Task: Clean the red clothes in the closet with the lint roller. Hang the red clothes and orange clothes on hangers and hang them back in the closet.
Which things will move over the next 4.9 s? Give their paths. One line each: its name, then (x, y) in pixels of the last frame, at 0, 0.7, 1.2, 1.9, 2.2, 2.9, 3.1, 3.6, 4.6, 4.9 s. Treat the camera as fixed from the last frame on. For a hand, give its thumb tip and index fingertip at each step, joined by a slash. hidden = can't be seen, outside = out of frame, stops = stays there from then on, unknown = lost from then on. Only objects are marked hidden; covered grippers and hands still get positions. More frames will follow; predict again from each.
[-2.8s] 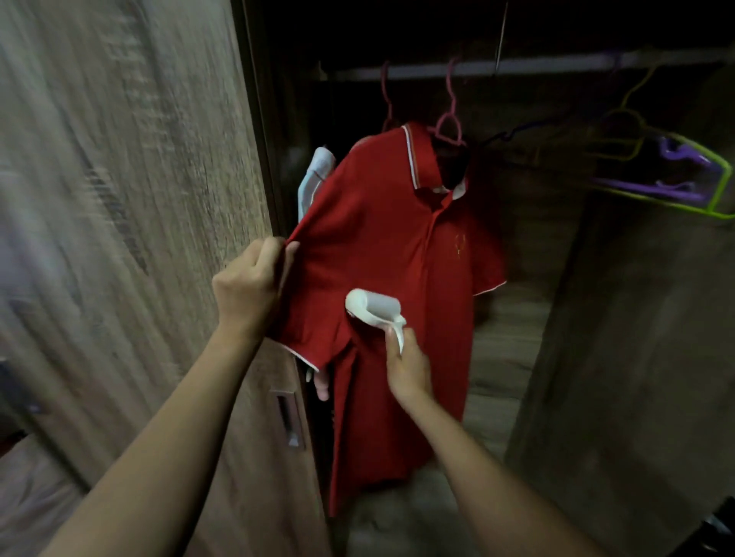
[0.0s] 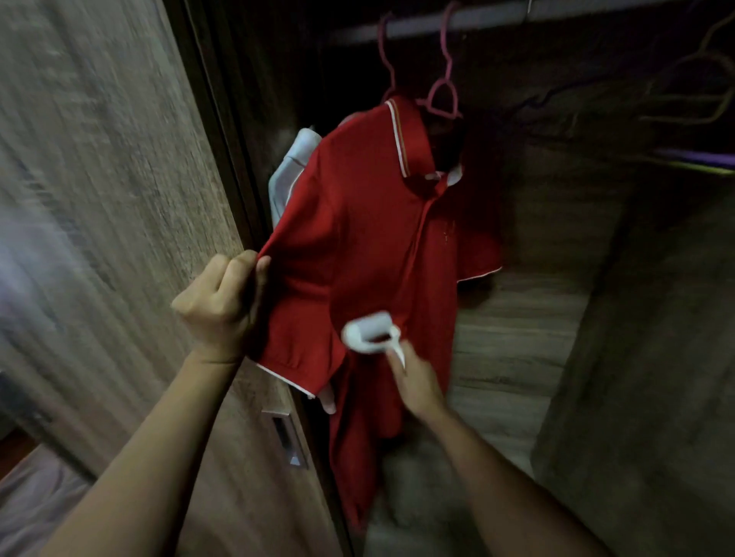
white lint roller: (372, 332) (369, 400) (374, 231) (411, 351) (488, 381) outside hidden hidden hidden hidden
red polo shirt with white trim: hidden hidden hidden (385, 281) (427, 284) (410, 286) stops
right hand: (389, 354)/(391, 351) (379, 401)/(384, 390) (392, 257)/(396, 263) (429, 369)/(439, 359) (503, 409)/(516, 405) outside unknown

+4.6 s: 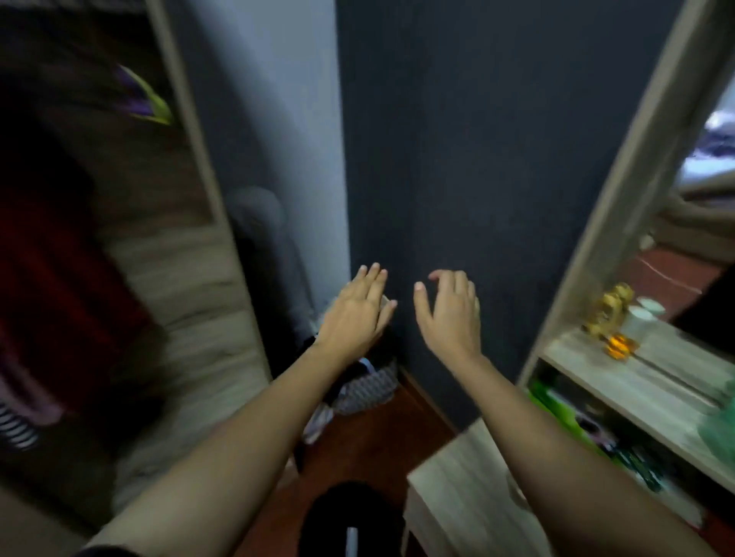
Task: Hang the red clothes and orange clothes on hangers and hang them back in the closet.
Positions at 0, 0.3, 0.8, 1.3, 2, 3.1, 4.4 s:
left hand: (392, 299)/(379, 266) (179, 189)/(165, 163) outside outside outside unknown
right hand: (420, 286)/(430, 279) (212, 177)/(227, 174) outside outside outside outside outside

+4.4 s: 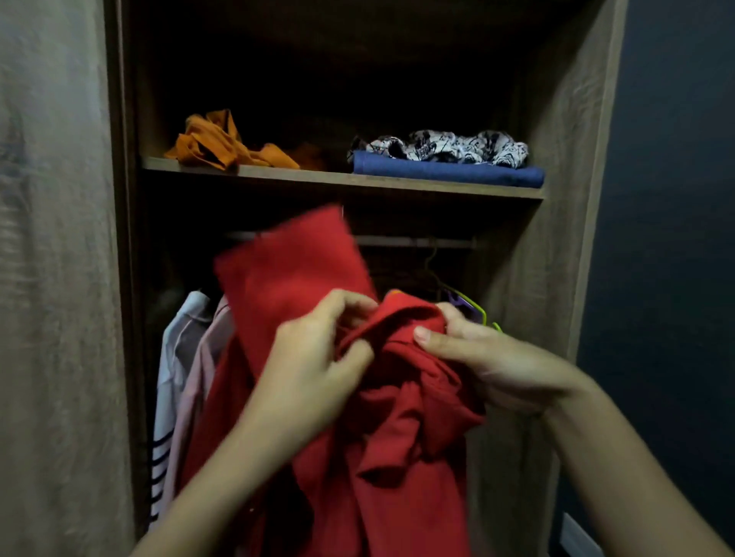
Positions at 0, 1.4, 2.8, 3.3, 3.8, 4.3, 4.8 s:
red polo shirt with yellow trim: (373, 402) (449, 533) (491, 492) (465, 541) (423, 542) outside outside
purple plastic hanger: (457, 303) (457, 303) (436, 295) (397, 374) (338, 458) (335, 469) (341, 409)
left hand: (377, 341)/(385, 314) (403, 370)/(403, 361) (441, 293)/(434, 300) (362, 458)/(360, 461) (253, 512)/(248, 553) (266, 473)/(255, 496) outside/(377, 533)
right hand: (408, 331)/(392, 319) (503, 396)/(480, 380) (511, 399)/(497, 375) (474, 420)/(449, 394) (462, 410)/(447, 373) (363, 418)/(376, 403) (368, 366)/(401, 379)

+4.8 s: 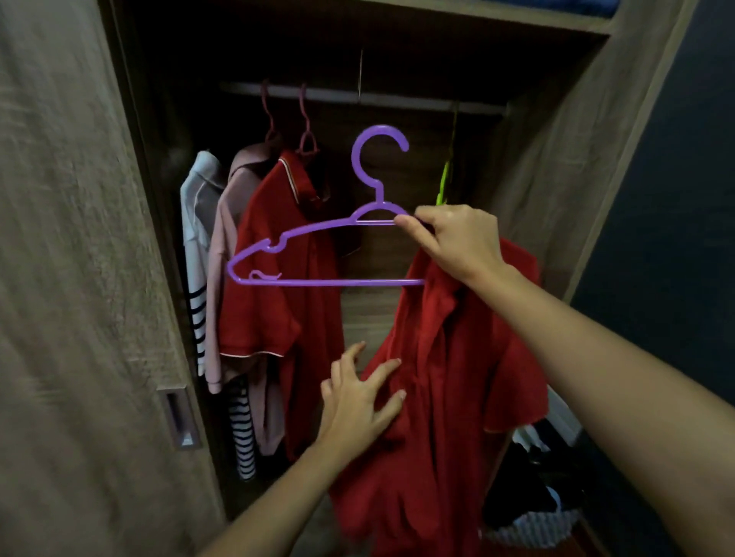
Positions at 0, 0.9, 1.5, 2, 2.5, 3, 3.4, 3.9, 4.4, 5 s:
red polo shirt with white trim: (281, 304) (281, 304) (281, 304) (281, 304) (281, 304) (305, 264) (313, 232) (310, 246) stops
red polo shirt with yellow trim: (448, 402) (397, 394) (402, 396) (362, 375) (334, 334) (380, 262) (362, 224) (346, 119) stops
purple plastic hanger: (379, 243) (415, 282) (397, 262) (372, 255) (381, 206) (381, 145) (377, 124) hidden hidden hidden
orange T-shirt: outside outside outside outside outside outside outside outside outside (273, 164)
left hand: (404, 395)/(396, 367) (328, 294)/(344, 273) (330, 265)/(330, 265) (309, 249)/(308, 250) (346, 203)/(321, 206) (296, 189)/(296, 177) (310, 187)/(309, 164) outside outside outside
right hand: (398, 219)/(428, 235) (437, 262)/(462, 278) (453, 239)/(462, 245) (457, 260)/(451, 239) (358, 191)/(357, 208) (357, 174)/(367, 155) (365, 145)/(360, 138) (345, 45)/(348, 49) outside outside/(334, 6)

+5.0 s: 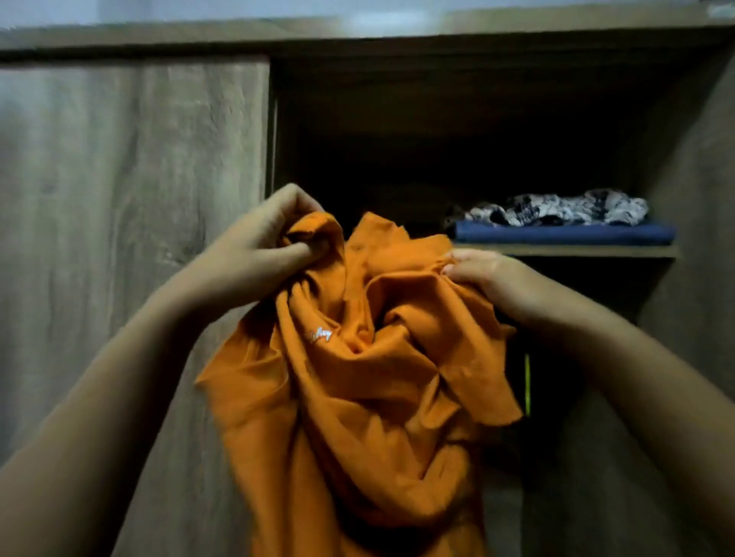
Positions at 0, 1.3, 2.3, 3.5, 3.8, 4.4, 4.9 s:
orange T-shirt: (367, 390) outside outside outside outside outside outside
lime green plastic hanger: (527, 385) (527, 385) (527, 385) (482, 407) (460, 439) (526, 468) (562, 450)
left hand: (327, 245)/(331, 228) (456, 426)/(450, 444) (520, 409)/(509, 408) (443, 480)/(444, 458) (377, 516)/(386, 503) (415, 514)/(418, 493) outside
right hand: (438, 273)/(427, 290) (594, 454)/(590, 466) (662, 469)/(611, 458) (640, 471)/(599, 435) (631, 451)/(597, 414) (548, 436)/(568, 434) (597, 403)/(611, 411)

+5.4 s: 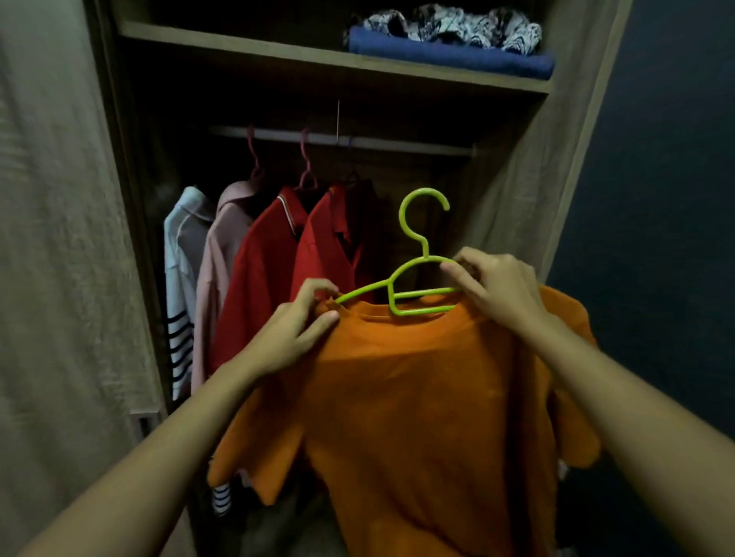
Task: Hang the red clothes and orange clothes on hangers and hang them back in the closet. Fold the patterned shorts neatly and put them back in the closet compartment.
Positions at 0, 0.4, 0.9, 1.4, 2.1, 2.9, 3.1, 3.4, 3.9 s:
red polo shirt with yellow trim: (331, 247) (331, 247) (331, 247) (353, 273) (342, 245) stops
orange T-shirt: (419, 425) (371, 414) (387, 355) (424, 283) (411, 233) stops
lime green plastic hanger: (423, 289) (402, 289) (426, 230) (423, 182) (420, 177) stops
black and white patterned shorts: (448, 29) (448, 29) (448, 29) (448, 29) (448, 29) outside outside outside outside
left hand: (342, 313)/(342, 293) (334, 297)/(330, 286) (397, 243)/(374, 228) (348, 212)/(346, 203) (397, 66)/(392, 70) outside outside outside outside
right hand: (447, 263)/(451, 272) (438, 278)/(440, 267) (408, 235)/(419, 232) (406, 194)/(414, 181) (449, 100)/(449, 104) outside outside outside outside

